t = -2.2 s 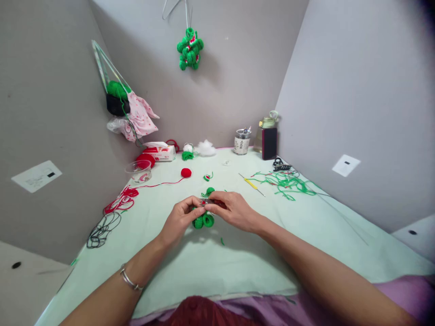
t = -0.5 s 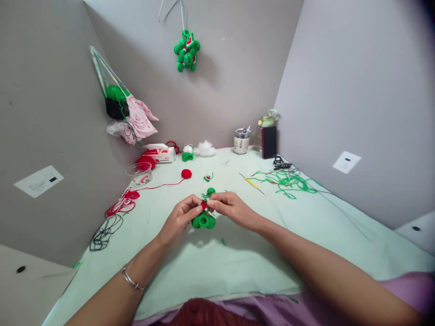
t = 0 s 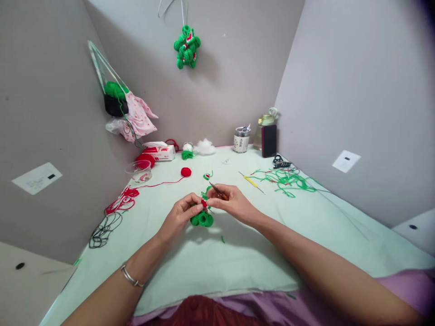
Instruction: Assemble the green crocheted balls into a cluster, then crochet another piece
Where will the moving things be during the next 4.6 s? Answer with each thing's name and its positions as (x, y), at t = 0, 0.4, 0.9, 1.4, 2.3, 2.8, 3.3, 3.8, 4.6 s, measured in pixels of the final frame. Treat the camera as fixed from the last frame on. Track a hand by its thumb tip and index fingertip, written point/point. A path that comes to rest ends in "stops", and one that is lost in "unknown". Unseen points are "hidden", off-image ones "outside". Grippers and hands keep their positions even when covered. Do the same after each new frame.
green crocheted ball cluster with red and white trim: (202, 216) (201, 218) (201, 218) (198, 214) (201, 216) (201, 216) (201, 216) (203, 219) (190, 206)
orange-handled thread snips: (215, 188) (223, 185) (229, 181) (207, 197) (207, 198) (207, 197) (207, 196) (211, 209) (218, 230)
left hand: (204, 204)/(202, 209) (206, 207)/(204, 212) (205, 206)/(202, 213) (202, 200)/(198, 208) (204, 204)/(200, 209) (203, 204)/(199, 209) (204, 204)/(200, 210) (206, 207)/(204, 212) (191, 191)/(192, 195)
right hand: (206, 202)/(210, 203) (213, 188)/(217, 196) (214, 186)/(220, 192) (210, 194)/(215, 203) (206, 201)/(210, 204) (206, 201)/(211, 204) (209, 197)/(214, 204) (210, 195)/(213, 197) (223, 243)/(218, 234)

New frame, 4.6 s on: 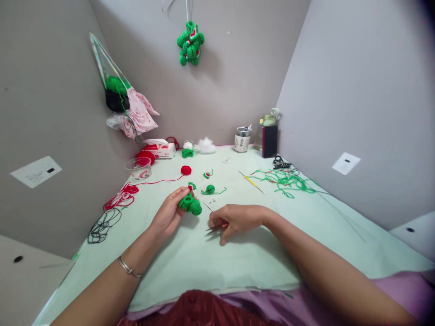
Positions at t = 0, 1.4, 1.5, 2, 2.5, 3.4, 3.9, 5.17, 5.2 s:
green crocheted ball cluster with red and white trim: (190, 203) (186, 212) (191, 215) (202, 224) stops
green crocheted ball with yarn tail: (210, 189) (210, 189) (208, 188) (203, 191) (182, 191) (191, 202) (198, 210) hidden hidden
orange-handled thread snips: (217, 228) (239, 196) stops
thin metal yarn needle: (208, 206) (208, 206) (208, 206) (208, 206) (209, 205) hidden hidden (205, 194) (206, 193)
left hand: (191, 189)/(192, 192) (189, 188)/(191, 198) (195, 193)/(195, 202) (203, 198)/(203, 188) (185, 185)/(188, 188) (189, 186)/(194, 190) (201, 195)/(204, 210) (199, 196)/(206, 190) (198, 196)/(206, 190)
right hand: (222, 241)/(217, 232) (217, 184)/(212, 178) (213, 189)/(206, 182) (209, 196)/(201, 188) (214, 197)/(212, 201) (219, 184)/(218, 183) (204, 198)/(207, 205) (208, 194)/(209, 195) (209, 192)/(211, 193)

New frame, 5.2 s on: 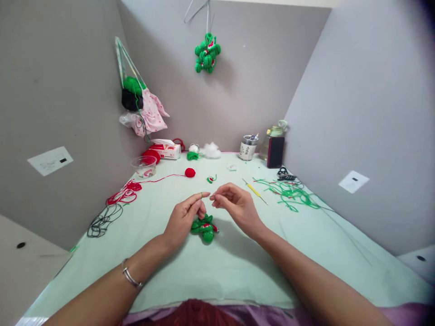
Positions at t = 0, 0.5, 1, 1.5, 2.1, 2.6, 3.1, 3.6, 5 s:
left hand: (203, 200)/(211, 195) (204, 204)/(210, 194) (203, 208)/(210, 192) (203, 208)/(210, 192) (204, 208)/(210, 192) (205, 208)/(212, 193) (202, 208)/(212, 196) (200, 208)/(211, 198) (204, 200)/(202, 204)
right hand: (215, 197)/(216, 198) (214, 201)/(207, 203) (212, 203)/(210, 209) (212, 203)/(210, 209) (212, 204)/(211, 211) (210, 204)/(210, 210) (210, 204)/(210, 210) (210, 203)/(210, 208) (207, 207)/(208, 211)

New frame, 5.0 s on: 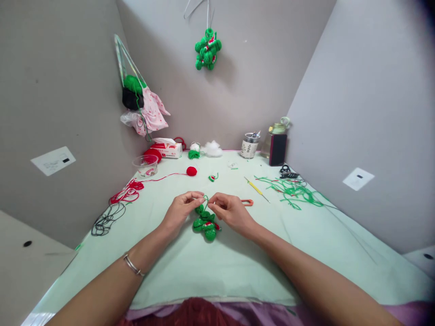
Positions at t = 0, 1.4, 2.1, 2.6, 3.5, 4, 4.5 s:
green crocheted ball cluster with red and white trim: (207, 227) (211, 229) (212, 210) (214, 189) (210, 199) stops
green crocheted ball with yarn tail: (200, 209) (219, 210) (232, 218) (242, 222) (221, 207) (218, 203) (218, 202)
thin metal yarn needle: (208, 202) (229, 190) hidden hidden hidden (219, 183) (216, 187)
left hand: (205, 198)/(203, 202) (207, 222)/(215, 213) (211, 201)/(213, 196) (209, 171)/(214, 179) (217, 191)/(222, 197) (214, 188)/(217, 192) (214, 190)/(217, 192)
right hand: (209, 205)/(210, 210) (229, 184)/(233, 187) (217, 198)/(214, 197) (226, 172)/(225, 174) (218, 183)/(219, 185) (220, 183)/(220, 184) (218, 185)/(222, 187)

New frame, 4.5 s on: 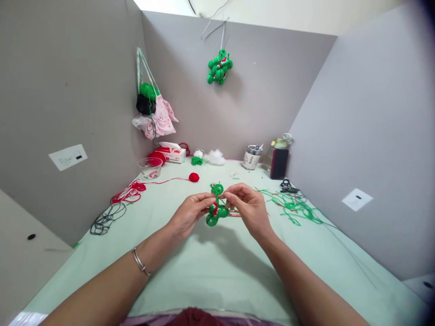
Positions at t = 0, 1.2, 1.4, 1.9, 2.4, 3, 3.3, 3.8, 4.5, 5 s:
right hand: (225, 194)/(227, 196) (221, 194)/(223, 198) (222, 195)/(224, 198) (221, 196)/(223, 200) (221, 196)/(223, 199) (222, 195)/(224, 198) (223, 195)/(224, 199) (223, 198)/(224, 201) (222, 196)/(221, 198) (219, 197)/(219, 208)

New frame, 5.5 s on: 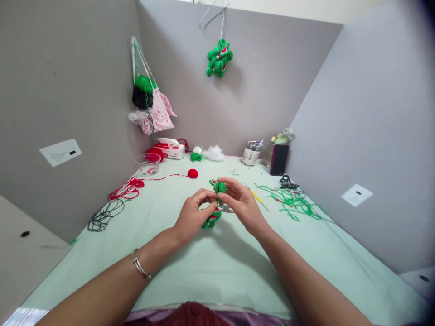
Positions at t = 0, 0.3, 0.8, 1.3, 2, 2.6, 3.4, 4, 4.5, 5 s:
green crocheted ball cluster with red and white trim: (214, 208) (217, 205) (216, 203) (216, 202) (211, 218) (213, 221) (218, 238) (214, 204) (212, 198) (212, 199)
thin metal yarn needle: hidden hidden hidden hidden hidden hidden (234, 186) (232, 175) (226, 187) (224, 189)
left hand: (220, 203)/(222, 200) (223, 207)/(223, 196) (221, 206)/(221, 192) (216, 207)/(223, 196) (219, 205)/(217, 199) (221, 205)/(220, 203) (233, 224)/(223, 226) (216, 200)/(216, 191) (212, 192)/(216, 185) (213, 193)/(216, 186)
right hand: (218, 194)/(217, 183) (223, 191)/(221, 181) (225, 192)/(224, 181) (226, 195)/(226, 183) (218, 200)/(212, 198) (216, 201)/(217, 205) (234, 182)/(239, 188) (236, 182)/(233, 177) (228, 187)/(228, 189) (227, 188)/(228, 191)

